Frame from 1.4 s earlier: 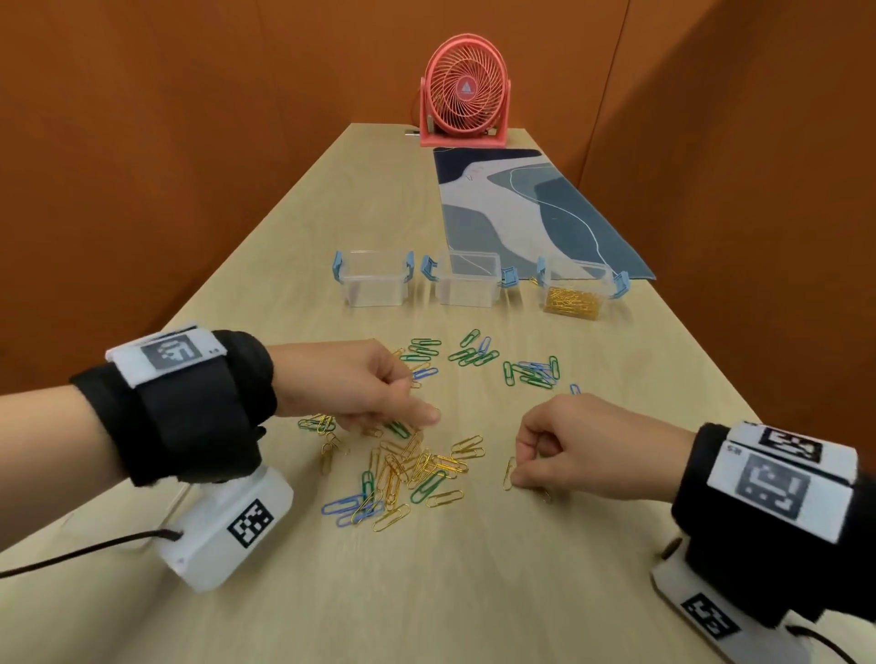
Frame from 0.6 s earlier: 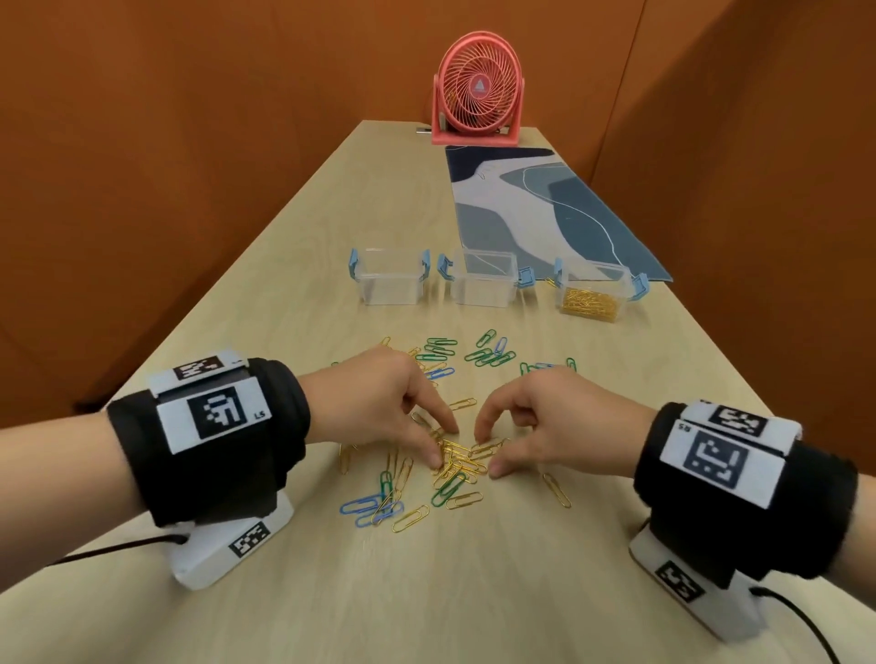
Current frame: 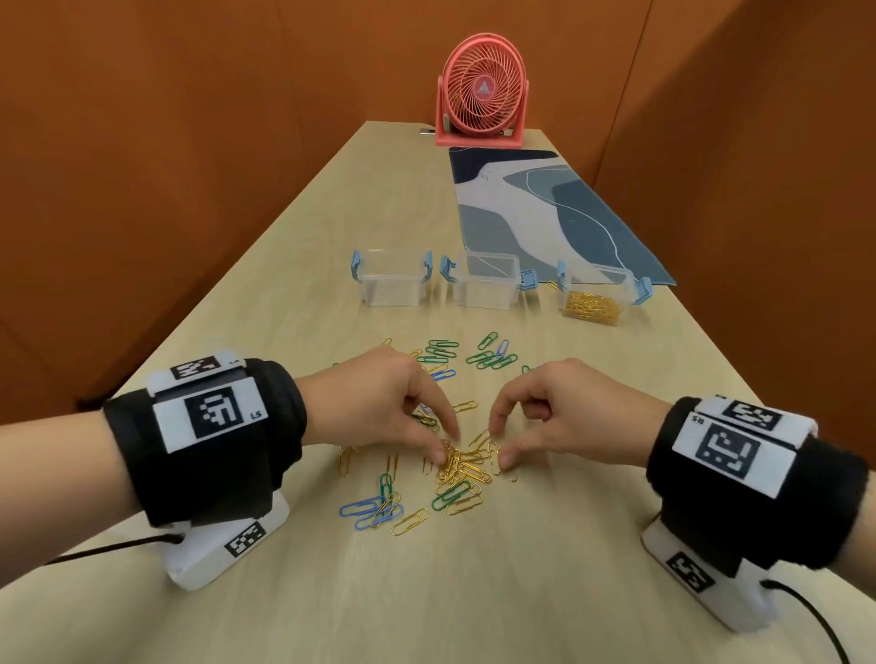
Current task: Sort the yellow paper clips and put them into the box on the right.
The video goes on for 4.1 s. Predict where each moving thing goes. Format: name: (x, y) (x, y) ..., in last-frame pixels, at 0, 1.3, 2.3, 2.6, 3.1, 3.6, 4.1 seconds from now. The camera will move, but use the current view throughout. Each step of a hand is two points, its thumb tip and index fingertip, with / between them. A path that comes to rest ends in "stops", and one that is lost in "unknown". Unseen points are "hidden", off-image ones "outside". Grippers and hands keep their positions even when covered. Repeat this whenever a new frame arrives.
small bunch of yellow paper clips: (465, 463) (592, 309) (612, 264) hidden hidden hidden hidden
green paper clip: (450, 496) (450, 496) (450, 496) (450, 496) (450, 496) (434, 503) hidden
bunch of blue paper clips: (371, 512) (371, 512) (371, 512) (371, 512) (371, 512) (356, 505) (399, 453)
left hand: (459, 457)/(469, 432) (518, 307)/(513, 306) (607, 247)/(607, 264) (586, 265)/(584, 272) (411, 440)/(424, 437) (396, 513)/(407, 478) (402, 456)/(395, 457)
right hand: (488, 462)/(482, 430) (567, 313)/(592, 333) (617, 250)/(610, 262) (599, 268)/(591, 268) (479, 481)/(463, 455) (430, 497)/(428, 492) (448, 449)/(448, 451)

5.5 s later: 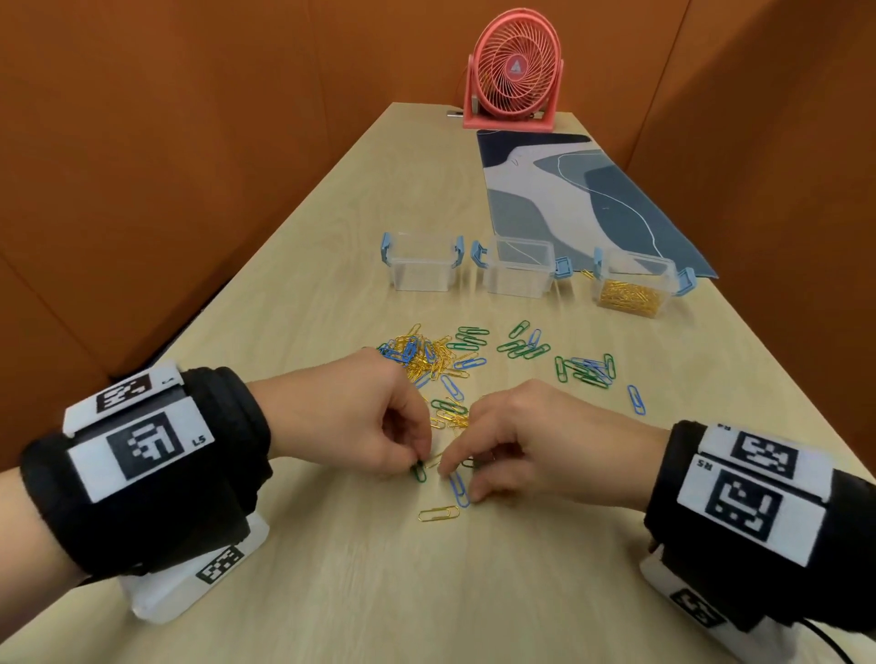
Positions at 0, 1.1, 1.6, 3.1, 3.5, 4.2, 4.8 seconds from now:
left hand: (416, 451)/(435, 459) (445, 424)/(450, 425) (464, 427)/(499, 448) (438, 389)/(437, 386) (426, 435)/(435, 424) (421, 421)/(420, 420) (389, 351)/(392, 354)
right hand: (450, 493)/(421, 467) (537, 366)/(520, 361) (532, 417)/(522, 400) (519, 371)/(517, 372) (414, 491)/(416, 465) (423, 424)/(426, 412) (416, 445)/(418, 453)

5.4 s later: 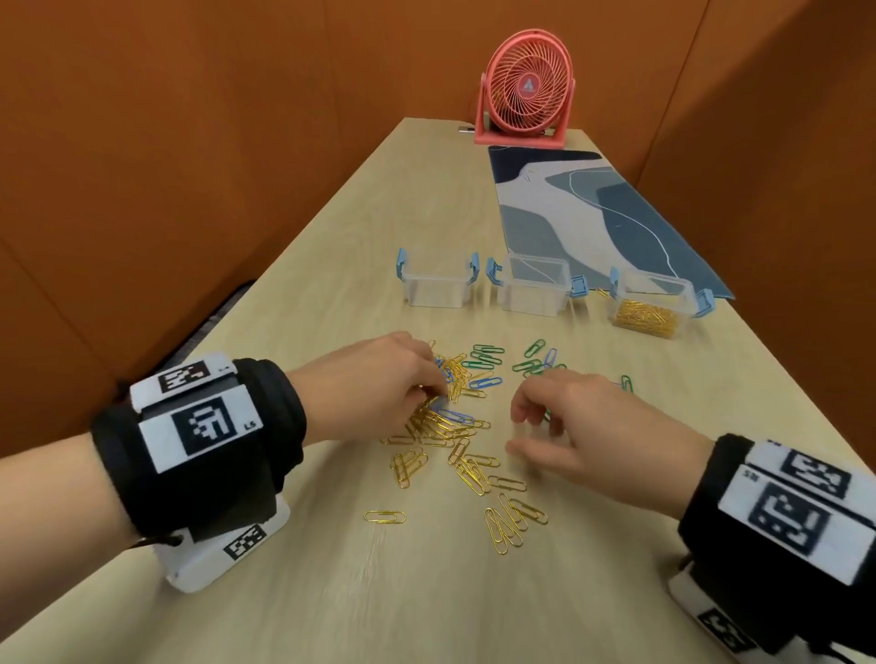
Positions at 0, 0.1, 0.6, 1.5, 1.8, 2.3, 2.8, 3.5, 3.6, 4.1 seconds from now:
left hand: (433, 383)/(460, 383) (433, 385)/(455, 389) (418, 397)/(433, 397) (476, 408)/(482, 400) (468, 415)/(457, 408) (442, 364)/(478, 366) (418, 397)/(462, 402) (384, 369)/(415, 377) (400, 401)/(408, 406) (398, 435)/(394, 434)
right hand: (499, 441)/(506, 415) (496, 509)/(500, 448) (486, 414)/(465, 411) (518, 376)/(508, 355) (504, 385)/(467, 384) (499, 390)/(469, 388) (490, 390)/(448, 384) (493, 432)/(464, 415) (481, 435)/(453, 414) (407, 411)/(387, 397)

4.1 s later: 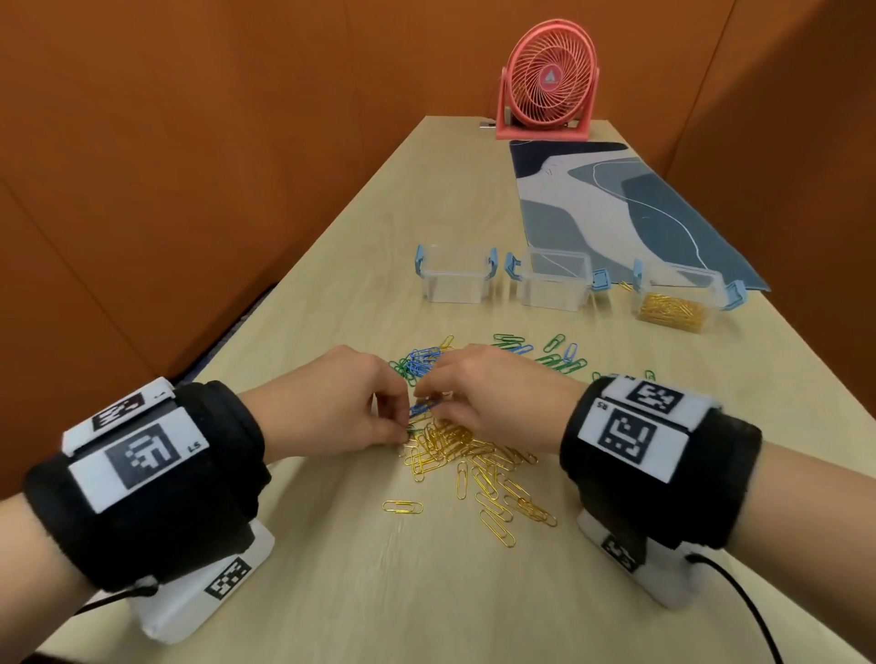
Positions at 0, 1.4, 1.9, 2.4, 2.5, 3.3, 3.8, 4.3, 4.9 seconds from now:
bunch of yellow paper clips: (449, 449) (449, 449) (449, 449) (469, 446) (470, 444) (494, 435) (585, 304) (718, 245) hidden
left hand: (416, 428)/(412, 427) (374, 436)/(372, 434) (425, 406)/(434, 406) (474, 537)/(480, 398) (477, 514)/(485, 400) (482, 437)/(487, 428) (568, 329)/(565, 323) (707, 262)/(696, 256) (651, 303)/(660, 304)
right hand: (424, 404)/(405, 391) (466, 337)/(463, 339) (489, 363)/(481, 368) (488, 547)/(452, 384) (468, 522)/(437, 393) (498, 427)/(487, 409) (672, 315)/(672, 316) (698, 259)/(703, 266) (791, 289)/(773, 293)

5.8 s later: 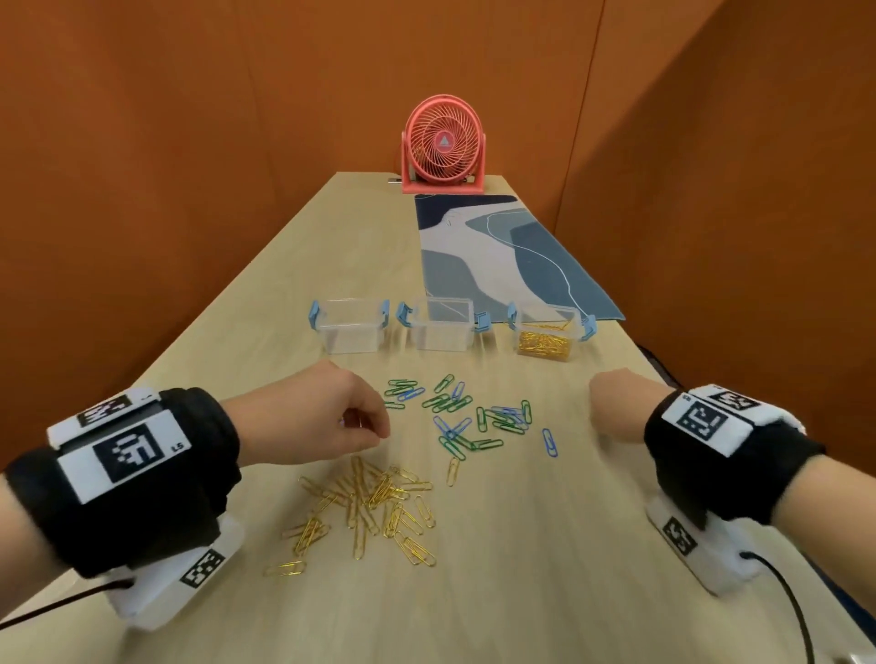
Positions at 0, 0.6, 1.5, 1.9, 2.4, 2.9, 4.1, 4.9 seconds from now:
pile of yellow paper clips: (370, 500) (392, 510) (375, 526) (362, 522) (348, 518) stops
blue paper clip: hidden (410, 558) (410, 558) (452, 495) hidden hidden hidden hidden
left hand: (385, 433)/(396, 434) (396, 471)/(424, 461) (351, 500)/(395, 514) (413, 496)/(472, 497) (309, 458)/(354, 469) (329, 417)/(335, 419) (321, 426)/(335, 428) (300, 425)/(286, 431)
right hand: (590, 404)/(591, 400) (499, 475)/(483, 475) (473, 482)/(463, 493) (513, 475)/(499, 492) (396, 527)/(377, 536) (369, 420)/(362, 407) (361, 403)/(358, 406) (392, 410)/(389, 418)

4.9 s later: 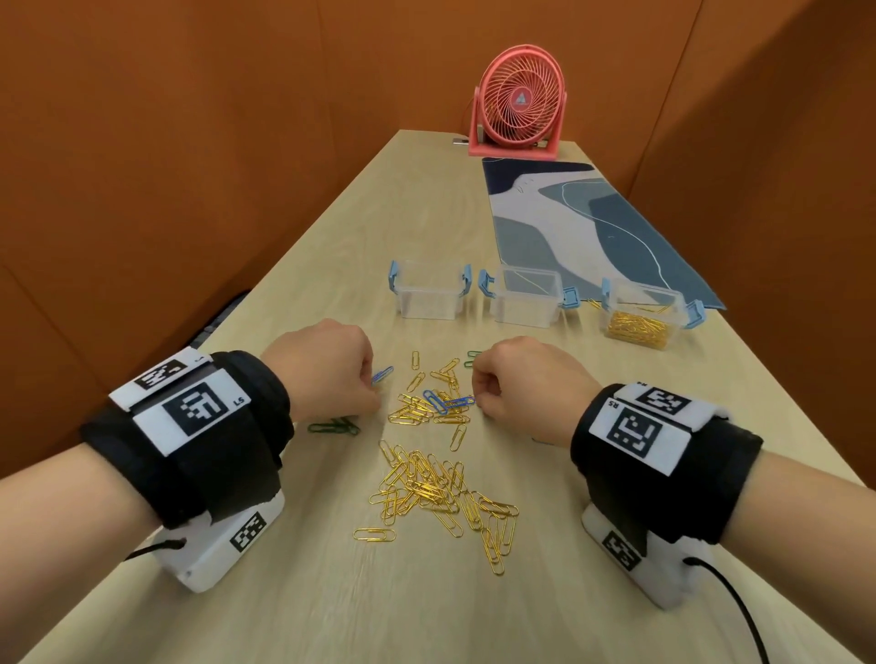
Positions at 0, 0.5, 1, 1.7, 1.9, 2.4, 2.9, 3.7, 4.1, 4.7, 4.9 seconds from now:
pile of yellow paper clips: (424, 486) (424, 486) (424, 486) (424, 486) (424, 486) (431, 473) (431, 475) (436, 465) (439, 475) (442, 454) (445, 454)
left hand: (382, 387)/(370, 392) (436, 398)/(436, 394) (346, 344)/(368, 338) (423, 369)/(464, 358) (415, 389)/(463, 395) (428, 408)/(484, 410) (384, 421)/(434, 408) (433, 441)/(423, 411) (437, 533)/(457, 412) (436, 464)/(453, 447) (433, 451)/(449, 434)
right hand: (479, 383)/(473, 391) (466, 387)/(461, 391) (503, 358)/(486, 323) (480, 391)/(459, 392) (518, 380)/(490, 384) (525, 401)/(480, 405) (458, 546)/(437, 438) (437, 498)/(438, 415) (443, 540)/(415, 408) (440, 458)/(431, 435) (456, 436)/(443, 418)

